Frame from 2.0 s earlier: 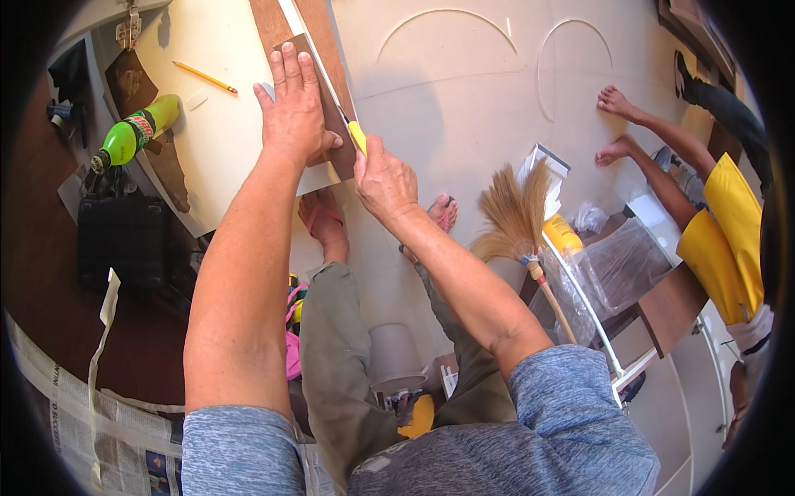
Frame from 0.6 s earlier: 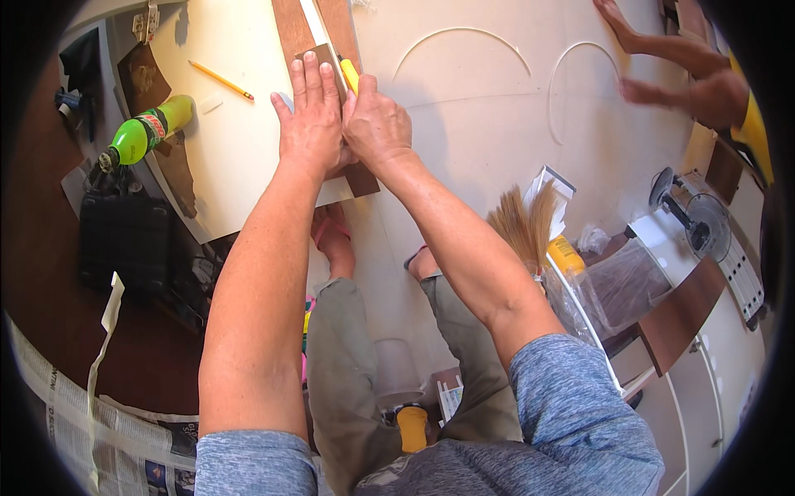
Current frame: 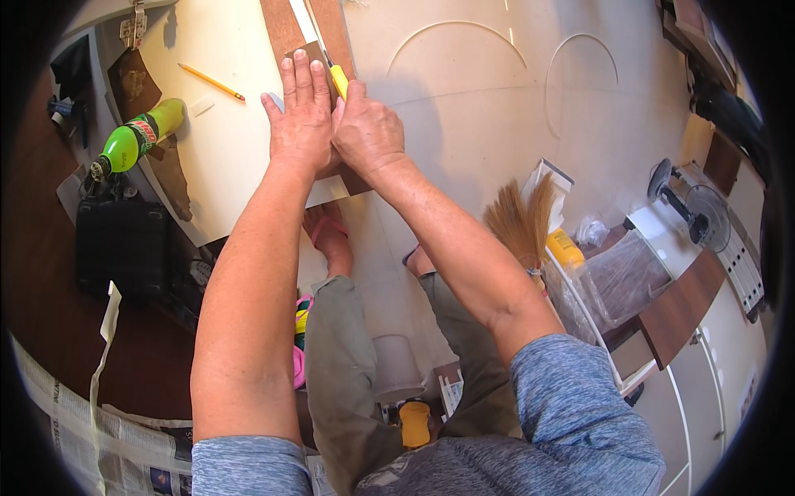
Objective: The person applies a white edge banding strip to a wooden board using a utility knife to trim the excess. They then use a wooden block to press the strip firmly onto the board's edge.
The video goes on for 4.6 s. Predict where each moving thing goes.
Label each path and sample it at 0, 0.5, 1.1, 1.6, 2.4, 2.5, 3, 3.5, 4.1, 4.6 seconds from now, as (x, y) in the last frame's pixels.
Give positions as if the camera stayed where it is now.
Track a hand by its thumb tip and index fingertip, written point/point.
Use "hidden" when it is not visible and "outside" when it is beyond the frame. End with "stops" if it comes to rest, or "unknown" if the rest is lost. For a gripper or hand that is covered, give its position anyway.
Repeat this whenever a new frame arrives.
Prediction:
yellow utility knife: (339, 79) (359, 126) (344, 89) (358, 128) (372, 70) (374, 45) outside (403, 28) (342, 71) (339, 64)
dark brown wooden straightedge: (325, 97) (336, 109) (329, 102) (335, 109) (332, 105) (333, 106) (332, 108) (336, 108) (327, 93) (327, 89)
white edge banding strip: (306, 25) (309, 27) (311, 30) (311, 31) (309, 30) (302, 21) (297, 19) (304, 17) (299, 7) (299, 3)
left hand: (339, 103)/(315, 62) (340, 141)/(314, 62) (338, 109)/(315, 60) (342, 139)/(315, 61) (343, 145)/(315, 62) (343, 152)/(313, 63) (344, 157)/(313, 65) (344, 154)/(315, 63) (337, 106)/(310, 54) (341, 142)/(313, 53)
right hand: (338, 105)/(354, 99) (358, 150)/(372, 145) (343, 113)/(357, 110) (357, 151)/(371, 147) (356, 92)/(376, 86) (348, 63)/(370, 56) (365, 14)/(387, 12) (379, 45)/(397, 34) (342, 98)/(354, 58) (341, 94)/(351, 58)

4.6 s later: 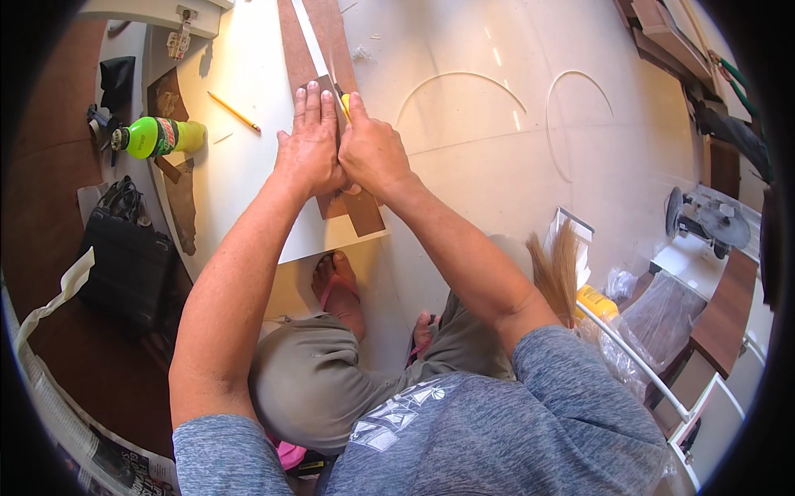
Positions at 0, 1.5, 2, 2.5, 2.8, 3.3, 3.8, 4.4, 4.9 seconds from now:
yellow utility knife: (347, 104) (363, 143) (356, 140) (364, 167) (379, 201) (364, 141) (355, 145) (377, 197) (372, 140)
dark brown wooden straightedge: (335, 129) (341, 150) stops
white edge banding strip: (312, 45) (316, 58) (318, 63) (318, 66) (317, 62) (314, 56) (315, 64) (314, 60) (313, 49)
right hand: (348, 130)/(357, 101) (367, 164)/(374, 135) (359, 169)/(369, 137) (372, 197)/(375, 164) (388, 231)/(390, 196) (369, 168)/(374, 138) (360, 171)/(366, 142) (383, 226)/(387, 192) (374, 168)/(380, 137)

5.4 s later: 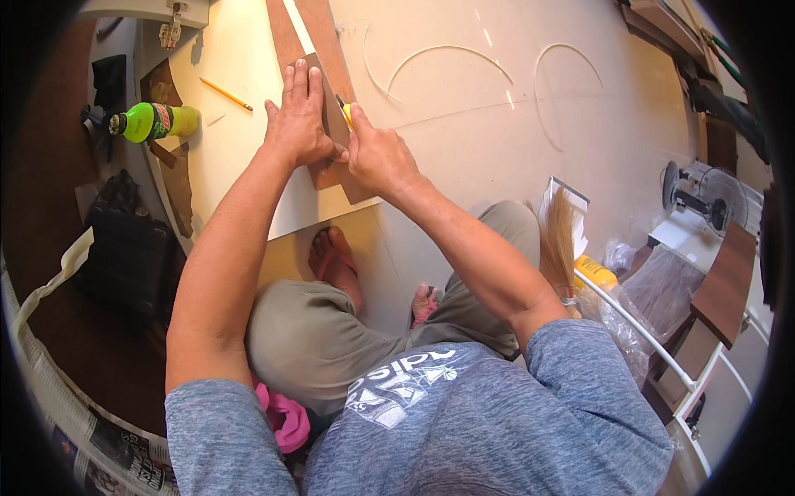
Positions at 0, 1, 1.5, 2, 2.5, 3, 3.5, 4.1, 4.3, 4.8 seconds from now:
yellow utility knife: (348, 114) (413, 145) (371, 108) (380, 115) (417, 85) (453, 58) (447, 51) (404, 47) (392, 43) (384, 59)
dark brown wooden straightedge: (329, 117) (328, 115) (317, 124) (276, 153) (261, 133) (261, 133) (266, 141) (247, 137) (243, 140) (224, 177)
white edge banding strip: (307, 32) (311, 28) (303, 28) (310, 29) (335, 28) (245, 40) (201, 16) stops
right hand: (352, 138)/(357, 109) (394, 171)/(414, 157) (352, 142)/(366, 130) (352, 146)/(365, 137) (415, 107)/(430, 97) (439, 74)/(452, 75) (427, 66)/(439, 68) (411, 61)/(401, 49) (397, 54)/(388, 60) (379, 80)/(369, 56)

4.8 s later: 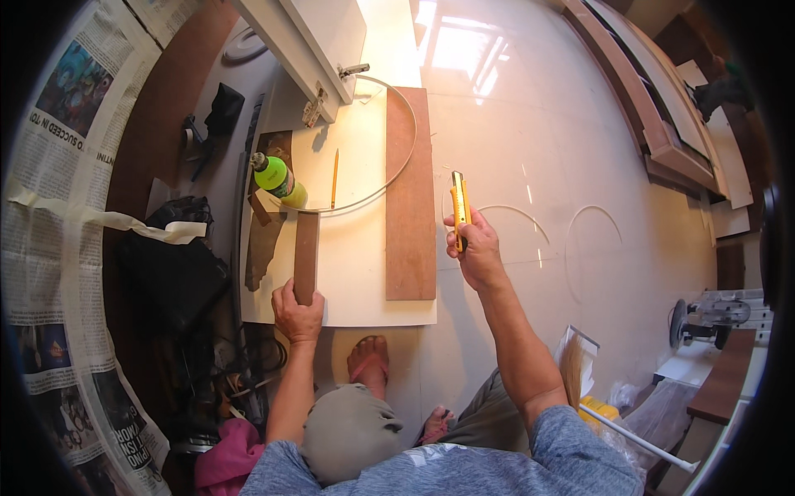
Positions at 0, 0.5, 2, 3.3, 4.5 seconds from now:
yellow utility knife: (460, 208) (386, 183) hidden (351, 159) (351, 159)
dark brown wooden straightedge: (306, 257) (293, 253) (302, 244) (299, 308) (299, 308)
white edge banding strip: (412, 143) (412, 143) (412, 143) (412, 143) (444, 139)
wooden block hand plane: hidden hidden hidden (498, 254) (486, 316)
left hand: (312, 294)/(293, 279) (310, 274)/(288, 260) (308, 271)/(286, 259) (491, 261)/(484, 224) (417, 230)/(414, 224)
right hand: (459, 225)/(454, 204) (395, 206)/(389, 186) unknown

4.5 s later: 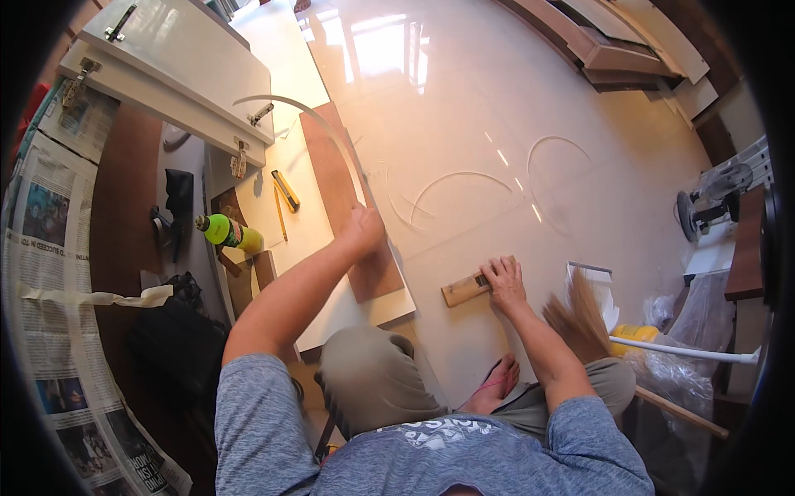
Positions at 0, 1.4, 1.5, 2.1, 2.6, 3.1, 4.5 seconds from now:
white edge banding strip: (338, 139) (357, 186) (361, 188) (369, 195) (366, 201) (366, 203) hidden
wooden block hand plane: (475, 286) (479, 278) (479, 278) (478, 280) (480, 284) (415, 222) (388, 227)
left hand: (373, 231)/(370, 226) (378, 229)/(355, 170) (378, 228)/(358, 172) (375, 236)/(357, 177) stops
right hand: (495, 285)/(484, 266) (442, 292)/(448, 301) (471, 295)/(480, 302) (498, 284)/(505, 278) (463, 280)/(478, 295) (417, 224)/(414, 233) (396, 224)/(391, 236)

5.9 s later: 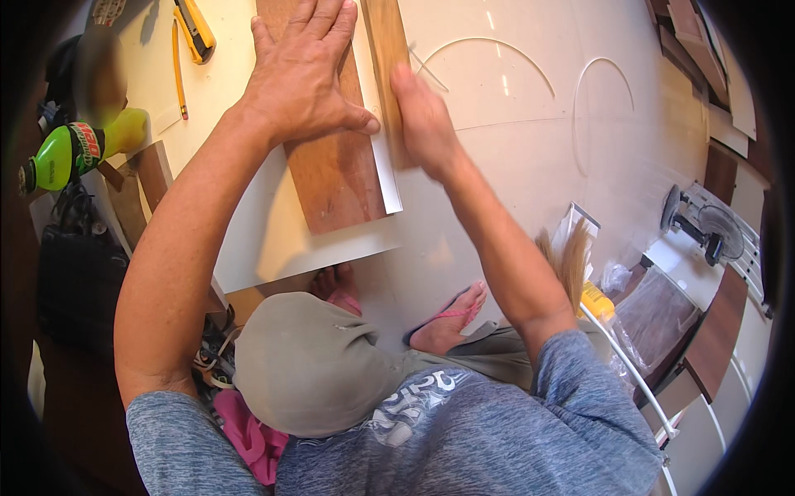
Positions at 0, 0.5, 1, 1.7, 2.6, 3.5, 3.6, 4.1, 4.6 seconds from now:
white edge banding strip: (368, 81) (366, 82) (364, 84) (363, 78) (362, 65) (360, 57) (360, 57) (361, 61) (362, 70)
wooden block hand plane: (393, 68) (384, 50) (396, 137) (405, 122) (392, 61) (400, 81) (397, 81) (388, 60) (388, 66)
right hand: (401, 68)/(377, 76) (391, 23)/(367, 44) (412, 136)/(386, 139) (423, 118)/(389, 123) (416, 44)/(377, 56) (415, 77)/(382, 86) (413, 78)/(380, 85) (403, 54)/(376, 56) (399, 60)/(369, 72)

